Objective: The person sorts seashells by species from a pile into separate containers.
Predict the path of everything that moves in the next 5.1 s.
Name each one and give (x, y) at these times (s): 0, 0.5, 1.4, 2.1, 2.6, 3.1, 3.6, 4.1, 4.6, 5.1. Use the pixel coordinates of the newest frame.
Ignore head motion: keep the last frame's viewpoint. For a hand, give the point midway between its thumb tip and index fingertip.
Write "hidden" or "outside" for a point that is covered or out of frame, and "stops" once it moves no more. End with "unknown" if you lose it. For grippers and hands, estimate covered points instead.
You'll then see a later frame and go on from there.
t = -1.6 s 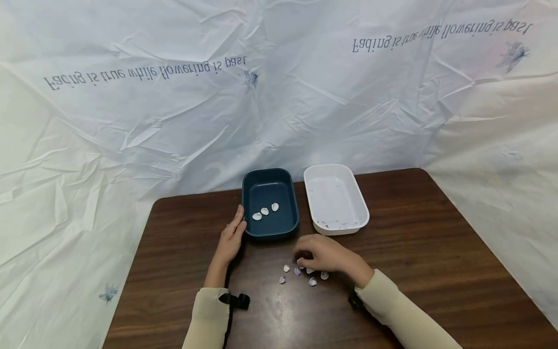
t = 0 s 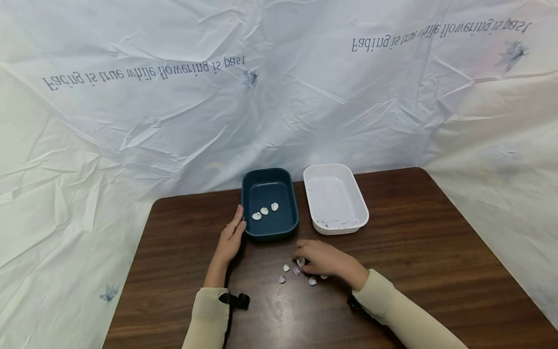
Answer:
white ribbed seashell: (301, 261) (300, 261) (292, 245) (284, 224) (284, 215) (281, 210) (276, 212) (276, 213) stops
right hand: (299, 267) (297, 267) (290, 250) (282, 228) (280, 218) (275, 213) (272, 215) (271, 217) (271, 218) (277, 218)

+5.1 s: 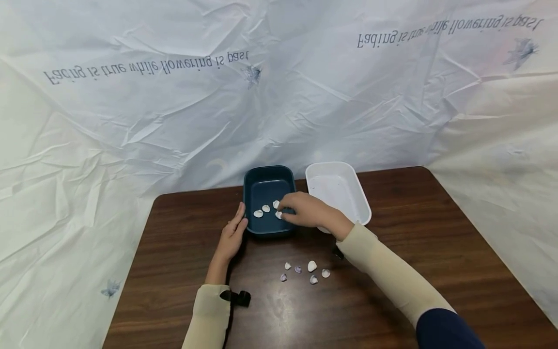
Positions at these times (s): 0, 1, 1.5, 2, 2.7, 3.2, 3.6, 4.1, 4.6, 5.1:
white ribbed seashell: (312, 266) (312, 266) (312, 266) (312, 265) (311, 264) (311, 262) (311, 261) (312, 256) (308, 248) (302, 236)
right hand: (280, 216) (302, 248) (308, 265) (310, 271) (309, 270) (309, 267) (309, 267) (311, 262) (307, 254) (299, 240)

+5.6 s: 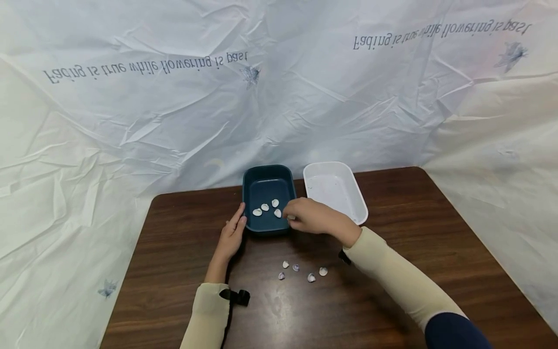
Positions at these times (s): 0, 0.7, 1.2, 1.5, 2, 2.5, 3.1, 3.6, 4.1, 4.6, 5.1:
white ribbed seashell: (292, 217) (271, 206) (266, 210) (266, 212) (267, 215) stops
left hand: (244, 211) (245, 210) (245, 210) (245, 211) (245, 211) (245, 210) (237, 211) (243, 209) (294, 193) (319, 200) (318, 208)
right hand: (286, 222) (265, 210) (262, 214) (262, 218) (264, 216) (298, 221) (339, 220) (355, 216) (360, 224) (351, 240) (338, 249)

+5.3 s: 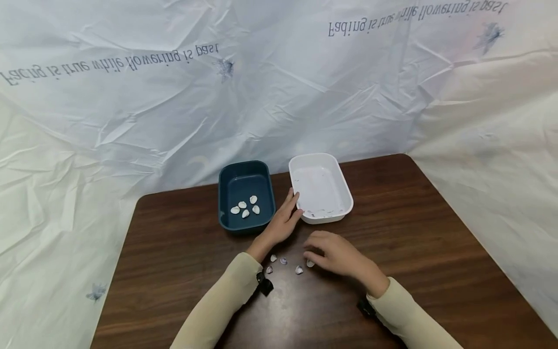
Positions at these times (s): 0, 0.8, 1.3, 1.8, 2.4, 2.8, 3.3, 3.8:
right hand: (306, 254) (272, 272) (270, 277) (276, 274) (279, 272) (279, 269) (285, 250) (296, 222)

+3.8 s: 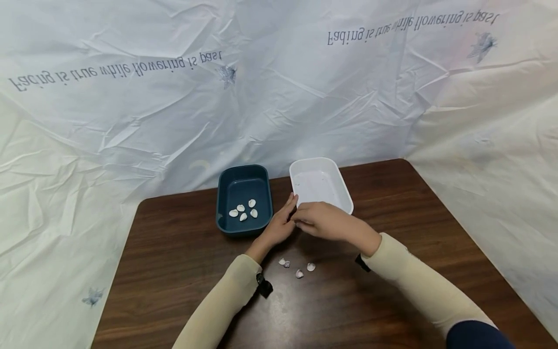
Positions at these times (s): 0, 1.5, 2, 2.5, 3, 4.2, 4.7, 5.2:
right hand: (296, 225) (316, 195) (313, 200) (313, 201) (313, 198) (289, 253) (280, 264) (282, 272)

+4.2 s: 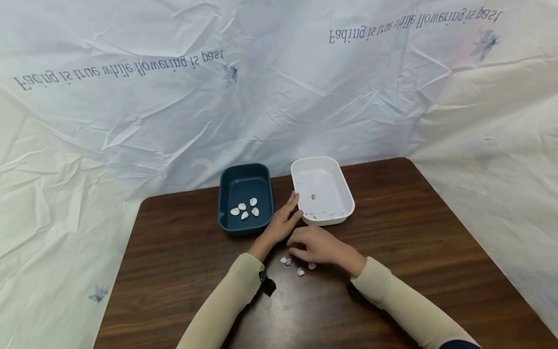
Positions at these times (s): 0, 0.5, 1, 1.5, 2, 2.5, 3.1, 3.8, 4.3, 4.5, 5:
small white and purple seashell: (282, 260) (282, 260) hidden hidden hidden hidden hidden (307, 222) (316, 211) (318, 207) (320, 202)
right hand: (291, 251) (282, 262) (284, 271) (284, 272) (284, 272) (289, 259) (299, 244) (308, 228) (315, 215) (318, 211) (319, 204)

